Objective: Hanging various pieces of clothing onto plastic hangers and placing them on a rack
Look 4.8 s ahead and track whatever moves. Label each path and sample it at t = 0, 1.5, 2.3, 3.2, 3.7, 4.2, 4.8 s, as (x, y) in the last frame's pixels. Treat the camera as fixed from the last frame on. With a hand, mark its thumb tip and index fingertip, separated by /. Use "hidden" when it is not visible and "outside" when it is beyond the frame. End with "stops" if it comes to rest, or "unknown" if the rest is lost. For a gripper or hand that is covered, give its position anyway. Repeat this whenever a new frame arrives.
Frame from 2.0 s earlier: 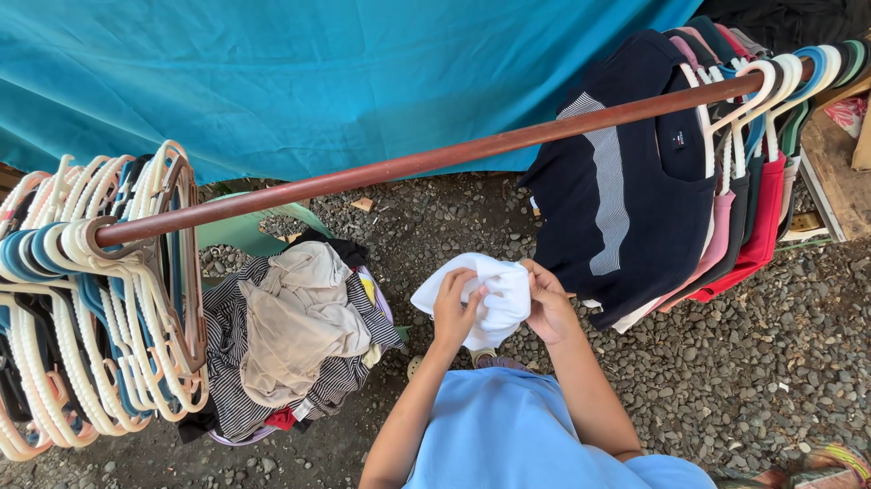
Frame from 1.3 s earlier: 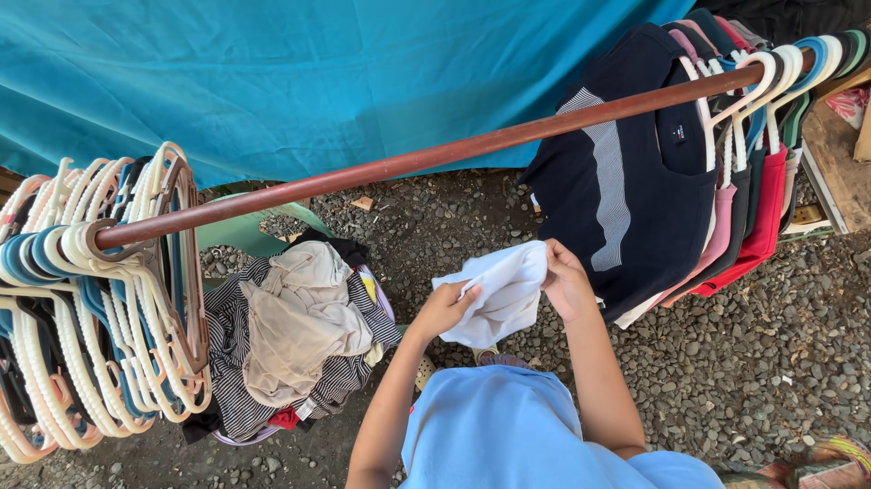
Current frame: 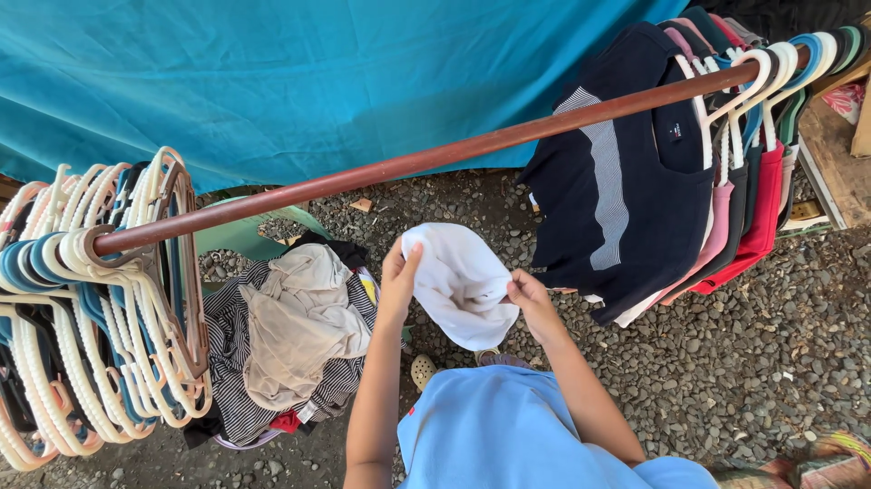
white garment: (463, 285) (458, 298) (459, 306) (484, 299) (494, 303) (490, 296) (474, 292)
left hand: (417, 246)/(426, 234) (466, 267)/(462, 291) (459, 267)/(463, 295) (456, 268)/(459, 264) (492, 292)/(482, 277) (456, 274)/(451, 276) (469, 264)/(470, 266)
right hand: (506, 279)/(502, 286) (497, 266)/(496, 272) (471, 289)/(471, 283) (512, 266)/(506, 269) (515, 274)/(512, 280) (550, 255)/(543, 260) (497, 269)/(499, 281)

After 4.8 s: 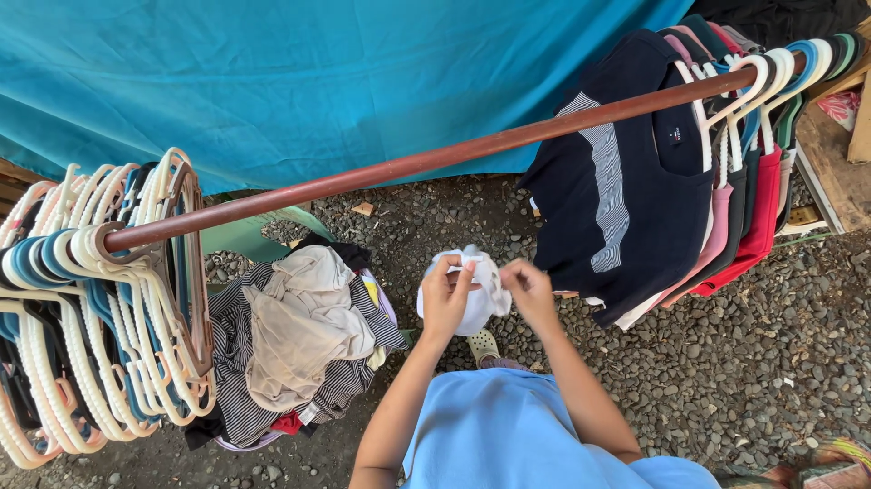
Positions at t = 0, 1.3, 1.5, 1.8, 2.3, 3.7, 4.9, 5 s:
white garment: (476, 292) (487, 308) (495, 302) (494, 295) (462, 293) (485, 298) (476, 312) (476, 308)
left hand: (472, 264)/(472, 267) (469, 283)/(472, 280) (473, 288)/(477, 296) (458, 279)/(477, 297) (440, 275)/(458, 273) (452, 298)/(452, 304) (480, 329)/(469, 311) (477, 324)/(462, 325)
right hand: (499, 270)/(501, 283) (506, 268)/(496, 270) (527, 262)/(514, 263) (540, 254)/(530, 258) (472, 302)/(479, 299) (544, 264)/(537, 274) (475, 303)/(467, 305) (480, 304)/(472, 307)

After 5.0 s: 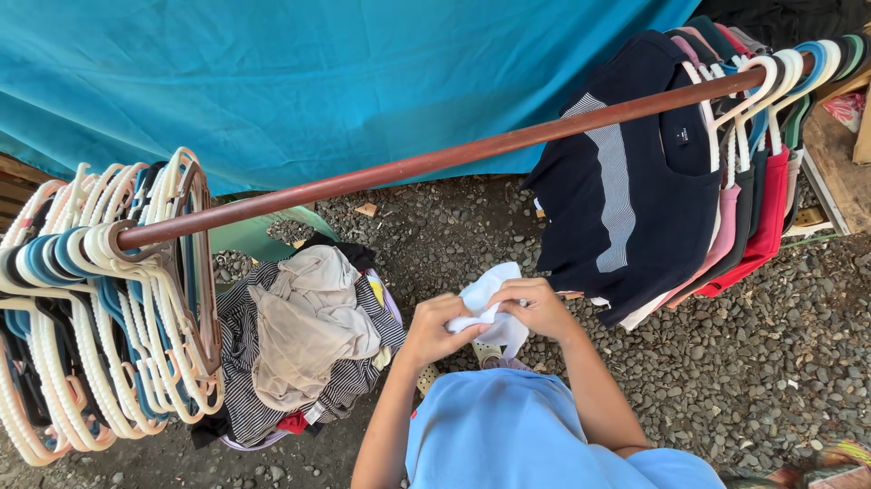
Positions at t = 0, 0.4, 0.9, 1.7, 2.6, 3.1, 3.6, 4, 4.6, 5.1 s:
white garment: (487, 307) (497, 312) (490, 312) (527, 284) (485, 297) (517, 295) (514, 276) (474, 300) (466, 273) (510, 284)
left hand: (488, 323)/(473, 325) (474, 327)/(463, 328) (503, 302)/(502, 305) (453, 288)/(453, 291) (479, 300)/(473, 290) (447, 288)/(451, 280) (455, 280)/(459, 278) (468, 276)/(469, 265) (480, 287)/(479, 274) (477, 293)/(483, 305)
right hand: (491, 303)/(483, 306) (539, 299)/(538, 305) (487, 321)/(492, 260) (600, 244)/(599, 264) (517, 283)/(511, 281) (573, 262)/(571, 266) (568, 249)/(573, 248) (524, 279)/(521, 268) (499, 275)/(494, 278) (548, 252)/(539, 254)

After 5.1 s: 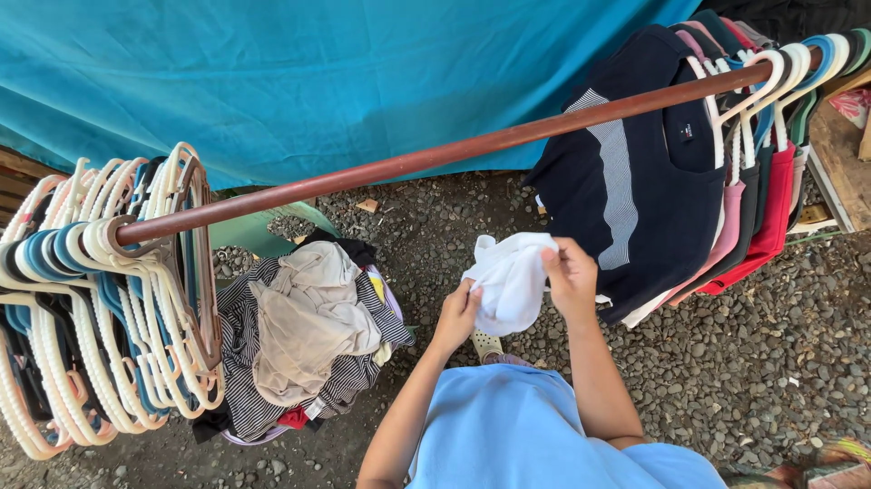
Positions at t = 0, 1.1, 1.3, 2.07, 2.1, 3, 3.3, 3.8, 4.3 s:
white garment: (510, 280) (476, 273) (484, 280) (491, 306) (490, 306) (506, 312) (496, 311) (477, 295) (494, 293)
left hand: (477, 288)/(483, 300) (423, 275)/(436, 282) (436, 269)/(438, 261) (481, 292)/(479, 299) (477, 288)/(476, 296) (491, 297)/(489, 301) (480, 280)/(484, 289) (452, 265)/(458, 276) (503, 291)/(504, 283)
right hand: (549, 248)/(539, 250) (531, 270)/(525, 275) (535, 270)/(529, 278) (530, 276)/(522, 286) (529, 277)/(521, 287) (533, 272)/(526, 283) (514, 271)/(511, 268) (518, 280)/(512, 284) (518, 276)/(513, 284)

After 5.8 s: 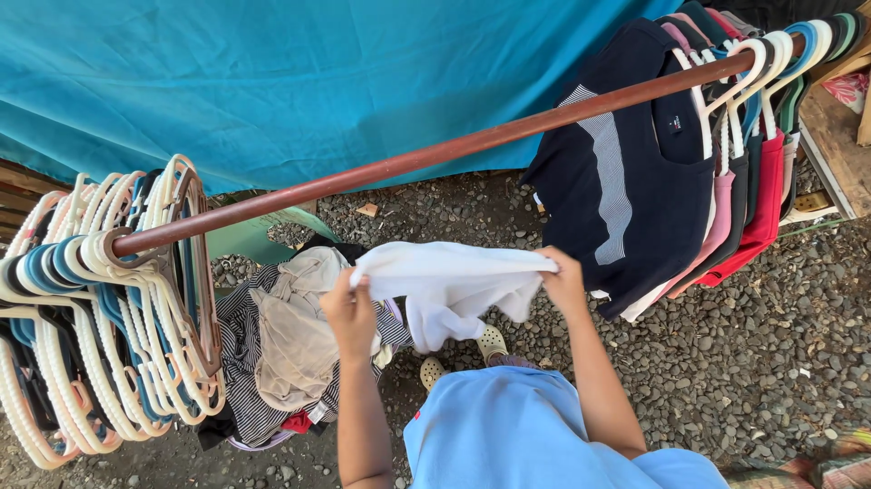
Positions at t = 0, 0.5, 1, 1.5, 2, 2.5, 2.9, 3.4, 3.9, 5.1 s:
white garment: (449, 281) (456, 288) (503, 304) (479, 317) (481, 291) (500, 287) (505, 301) (495, 297) (489, 289) (452, 282)
left hand: (365, 273)/(377, 279) (392, 268)/(392, 256) (507, 303)/(494, 297) (483, 312)/(477, 317) (448, 325)/(438, 319) (432, 312)/(425, 305) (425, 312)/(424, 307) (451, 315)/(450, 312) (440, 295)/(439, 307) (387, 314)/(400, 289)
right hand: (536, 269)/(528, 257) (517, 286)/(499, 281) (502, 293)/(500, 285) (503, 293)/(490, 288) (570, 252)/(563, 237) (578, 266)/(573, 269) (565, 270)/(565, 261) (577, 253)/(568, 267) (556, 261)/(542, 245) (521, 254)/(519, 251)

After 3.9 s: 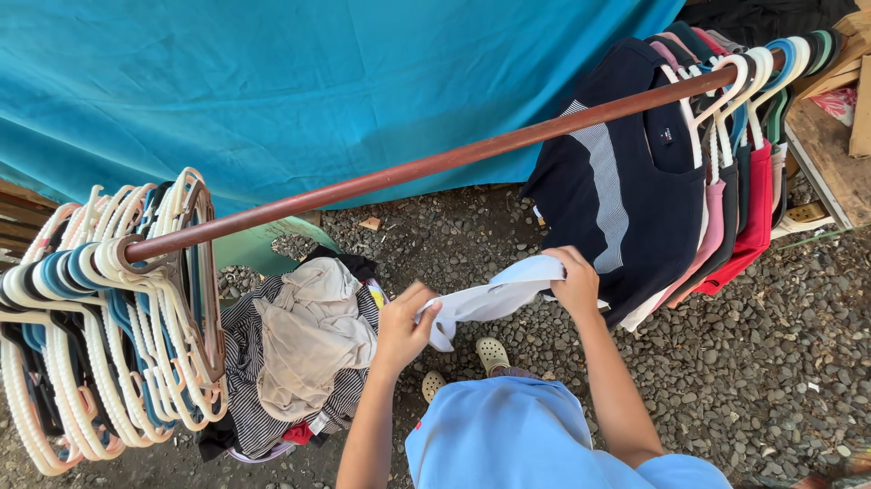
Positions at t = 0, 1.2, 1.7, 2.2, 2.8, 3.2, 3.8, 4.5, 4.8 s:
white garment: (490, 296) (454, 290) (354, 321) (322, 351) (322, 352) (333, 344) (369, 321) (425, 317) (448, 320)
brown plastic hanger: (204, 285) (204, 285) (204, 285) (214, 291) (216, 310) (223, 312) (368, 256) (509, 305) (533, 310)
left hand: (442, 300)/(440, 312) (390, 320)/(402, 295) (325, 358)/(328, 322) (294, 383)/(294, 342) (291, 376)/(293, 338) (303, 363)/(299, 333) (337, 344)/(347, 307) (407, 316)/(418, 287) (435, 306)/(452, 286)
right hand: (556, 269)/(542, 254) (522, 262)/(520, 260) (345, 282)/(337, 275) (207, 309)/(214, 297) (189, 304)/(198, 291) (194, 297)/(200, 290) (418, 276)/(409, 263) (560, 309)/(563, 328) (557, 312)/(555, 311)

